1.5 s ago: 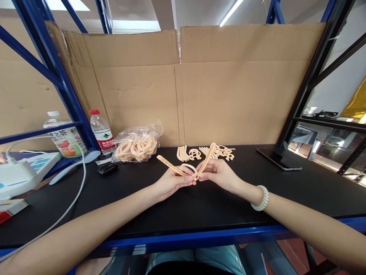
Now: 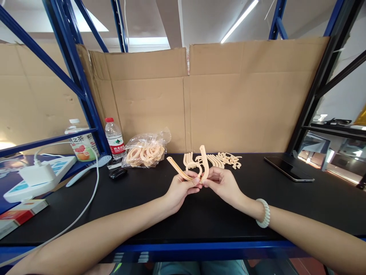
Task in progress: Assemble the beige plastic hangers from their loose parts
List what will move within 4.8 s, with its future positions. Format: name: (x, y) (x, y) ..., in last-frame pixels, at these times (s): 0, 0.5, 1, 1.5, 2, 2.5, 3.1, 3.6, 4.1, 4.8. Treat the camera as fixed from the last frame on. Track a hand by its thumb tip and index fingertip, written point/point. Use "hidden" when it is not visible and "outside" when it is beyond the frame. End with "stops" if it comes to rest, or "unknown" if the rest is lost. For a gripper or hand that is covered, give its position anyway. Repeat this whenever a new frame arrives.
beige hanger arm with hook: (184, 175) (184, 172) (197, 176) (198, 183) (197, 184) (197, 184) (197, 180) stops
beige plastic hanger arm: (205, 163) (213, 177) (222, 180) (222, 184) (222, 185) (222, 184) (223, 180) stops
left hand: (203, 178)/(198, 178) (197, 171)/(190, 173) (188, 176)/(187, 171) (186, 187)/(184, 185) (183, 183)/(185, 185) (182, 185)/(182, 184) (182, 181)/(183, 180) (182, 179)/(184, 180) (182, 180)/(183, 179) (182, 178)/(183, 176)
right hand: (200, 182)/(203, 180) (224, 175)/(223, 171) (234, 180)/(234, 180) (236, 184)/(235, 184) (237, 185)/(236, 185) (239, 185)/(238, 183) (239, 180)/(239, 180) stops

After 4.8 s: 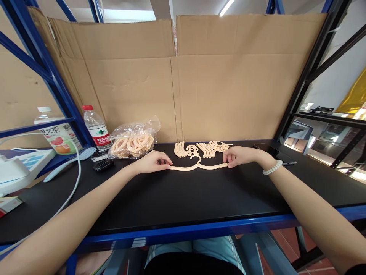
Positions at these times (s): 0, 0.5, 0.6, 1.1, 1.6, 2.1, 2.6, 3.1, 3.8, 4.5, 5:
beige plastic hanger arm: hidden hidden hidden hidden (176, 150) (176, 150) (176, 151) (176, 151) (179, 149) (180, 176) (181, 178)
beige plastic hanger hook: hidden hidden hidden hidden hidden hidden (191, 147) (191, 149) (199, 137) (210, 158) (209, 161)
left hand: (171, 168)/(172, 166) (174, 170)/(176, 166) (175, 170)/(175, 169) (175, 168)/(175, 167) (169, 157)/(170, 155) (175, 149)/(175, 148) (179, 147)/(176, 147) (179, 148)/(176, 147) (183, 150)/(183, 146) (191, 182)/(180, 178) (192, 183)/(181, 179)
right hand: (231, 167)/(227, 165) (229, 167)/(228, 165) (228, 166)/(229, 165) (228, 164)/(229, 164) (219, 152)/(221, 155) (193, 149)/(196, 148) (196, 149)/(196, 147) (192, 150)/(195, 148) (201, 148)/(207, 153) (205, 176)/(204, 177) (205, 179)/(205, 180)

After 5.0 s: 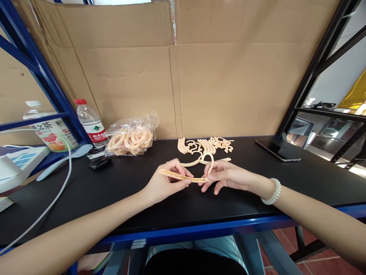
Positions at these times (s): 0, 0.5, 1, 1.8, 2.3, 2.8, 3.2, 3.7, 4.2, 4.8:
beige plastic hanger arm: (181, 177) (182, 178) (184, 181) (183, 178) (184, 178) (179, 168) (180, 167) (176, 175) (177, 170) (175, 168)
beige plastic hanger hook: (211, 158) (208, 158) (209, 159) (209, 157) (212, 156) (212, 152) (212, 151) (198, 158) (195, 158) (199, 154)
left hand: (193, 183)/(182, 178) (193, 183)/(184, 181) (193, 183)/(187, 183) (192, 181)/(185, 181) (194, 182)/(187, 182) (191, 169)/(180, 169) (192, 169)/(183, 166) (197, 181)/(199, 177) (202, 176)/(200, 176) (201, 174)/(197, 173)
right hand: (207, 178)/(206, 179) (206, 178)/(206, 178) (206, 181)/(208, 179) (207, 174)/(206, 175) (205, 173)/(207, 172) (203, 173)/(203, 170) (200, 174)/(203, 169) (199, 171)/(202, 174) (205, 152)/(209, 158) (202, 150)/(200, 152)

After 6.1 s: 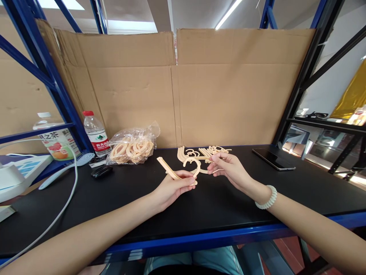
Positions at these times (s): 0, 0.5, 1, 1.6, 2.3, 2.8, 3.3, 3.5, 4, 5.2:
beige plastic hanger arm: (174, 175) (174, 175) (175, 176) (176, 178) (175, 179) (173, 177) (172, 175) (179, 172) (189, 180) (186, 177)
beige plastic hanger hook: (196, 162) (195, 161) (193, 170) (194, 171) (193, 175) (192, 165) (191, 162) (197, 161) (204, 160) (200, 165)
beige plastic hanger arm: (203, 158) (198, 152) (206, 162) (210, 167) (209, 167) (206, 163) (209, 168) (215, 175) stops
left hand: (197, 181)/(195, 178) (197, 180)/(194, 177) (198, 185)/(196, 182) (197, 188)/(197, 184) (199, 188)/(198, 185) (196, 180)/(194, 178) (194, 176)/(191, 176) (188, 173)/(186, 172) (183, 181)/(181, 179) (175, 175)/(181, 171)
right hand: (211, 156)/(210, 162) (208, 163)/(206, 162) (201, 182)/(197, 180) (203, 185)/(198, 184) (201, 187)/(198, 183) (195, 184)/(194, 178) (206, 172)/(206, 169) (220, 176)/(219, 173) (224, 177)/(226, 174) (224, 173)/(221, 168)

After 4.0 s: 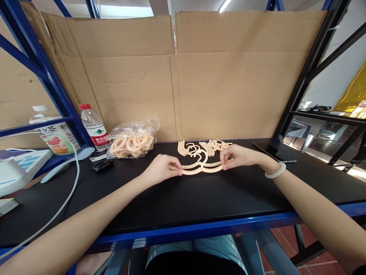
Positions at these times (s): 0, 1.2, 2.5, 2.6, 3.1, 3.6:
left hand: (183, 174)/(182, 172) (175, 169)/(181, 164) (174, 169)/(180, 166) (175, 169)/(180, 165) (176, 170)/(181, 166) (170, 167)/(177, 161)
right hand: (224, 170)/(226, 167) (224, 165)/(221, 162) (226, 166)/(221, 163) (224, 165)/(220, 163) (222, 165)/(221, 165) (224, 159)/(220, 163)

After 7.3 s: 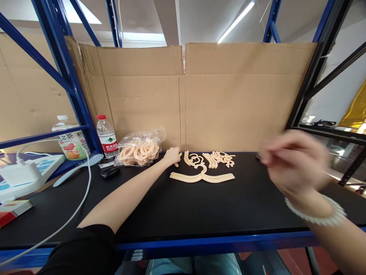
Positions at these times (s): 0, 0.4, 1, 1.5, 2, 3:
beige plastic hanger arm: (178, 160) (182, 150) (181, 168) (187, 179) (185, 185) (186, 188)
beige plastic hanger hook: (194, 156) (194, 156) (194, 153) (215, 164) (207, 169) (216, 176)
left hand: (182, 155)/(180, 153) (184, 151)/(182, 147) (182, 162)/(181, 165) (203, 189)/(198, 185) (207, 199)/(202, 193) (206, 199)/(201, 196)

